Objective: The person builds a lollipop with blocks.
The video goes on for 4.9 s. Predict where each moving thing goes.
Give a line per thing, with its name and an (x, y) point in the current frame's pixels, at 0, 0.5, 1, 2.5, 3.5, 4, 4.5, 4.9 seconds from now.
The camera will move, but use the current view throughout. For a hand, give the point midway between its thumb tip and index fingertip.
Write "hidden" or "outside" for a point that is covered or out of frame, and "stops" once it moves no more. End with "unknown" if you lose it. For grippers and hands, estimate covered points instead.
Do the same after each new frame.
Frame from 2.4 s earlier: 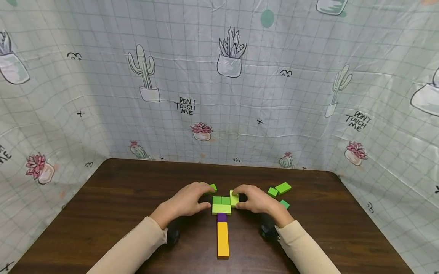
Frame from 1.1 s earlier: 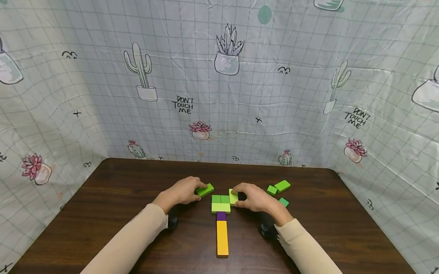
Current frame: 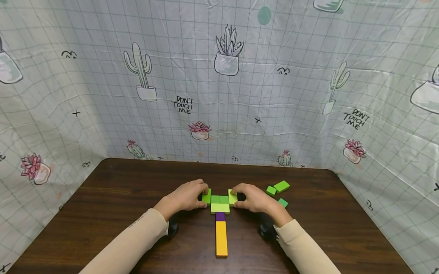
small green square block: (272, 190) (272, 190) (272, 190) hidden (270, 190) (265, 191) (263, 193) (257, 194)
right hand: (234, 198) (234, 198) (234, 198) (250, 185) (267, 189) (261, 190) (262, 191) (256, 192)

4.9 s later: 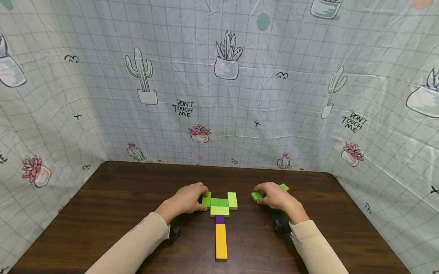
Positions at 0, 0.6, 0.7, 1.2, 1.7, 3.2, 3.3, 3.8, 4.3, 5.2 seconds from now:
small green square block: (257, 196) (254, 197) (254, 197) (252, 195) (235, 189) (215, 195) stops
right hand: (256, 195) (253, 195) (253, 195) (252, 194) (235, 189) (215, 194) (215, 194) (215, 193) (215, 193) (219, 190)

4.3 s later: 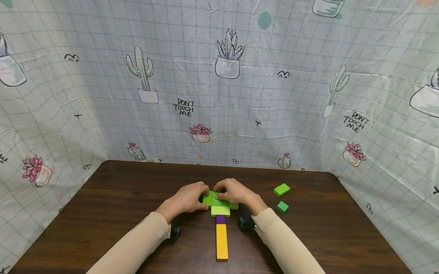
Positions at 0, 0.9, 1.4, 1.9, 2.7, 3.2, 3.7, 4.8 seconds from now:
small teal-green square block: (283, 206) (283, 206) hidden hidden (282, 207) (283, 207) (280, 206) (236, 194)
right hand: (216, 193) (220, 190) (240, 192) (261, 202) (280, 207) (280, 206) (279, 205) (236, 192)

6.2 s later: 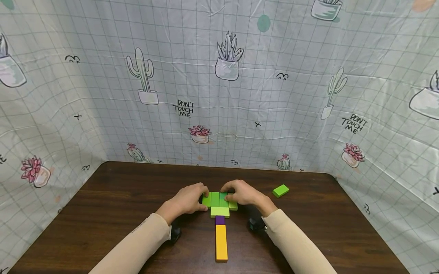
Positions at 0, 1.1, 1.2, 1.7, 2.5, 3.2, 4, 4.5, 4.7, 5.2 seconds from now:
green rectangular block: (281, 190) (281, 190) (281, 190) (281, 190) (281, 190) (280, 191) (277, 192) (246, 187) (238, 187) (224, 186)
right hand: (224, 194) (234, 199) unknown

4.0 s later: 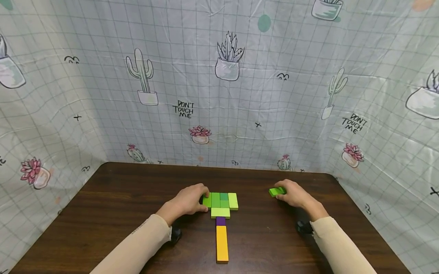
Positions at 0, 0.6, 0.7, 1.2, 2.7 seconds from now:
green rectangular block: (278, 192) (246, 188) (238, 187) (225, 187) (220, 189)
right hand: (275, 190) (248, 186) (239, 185) (227, 185) (222, 187)

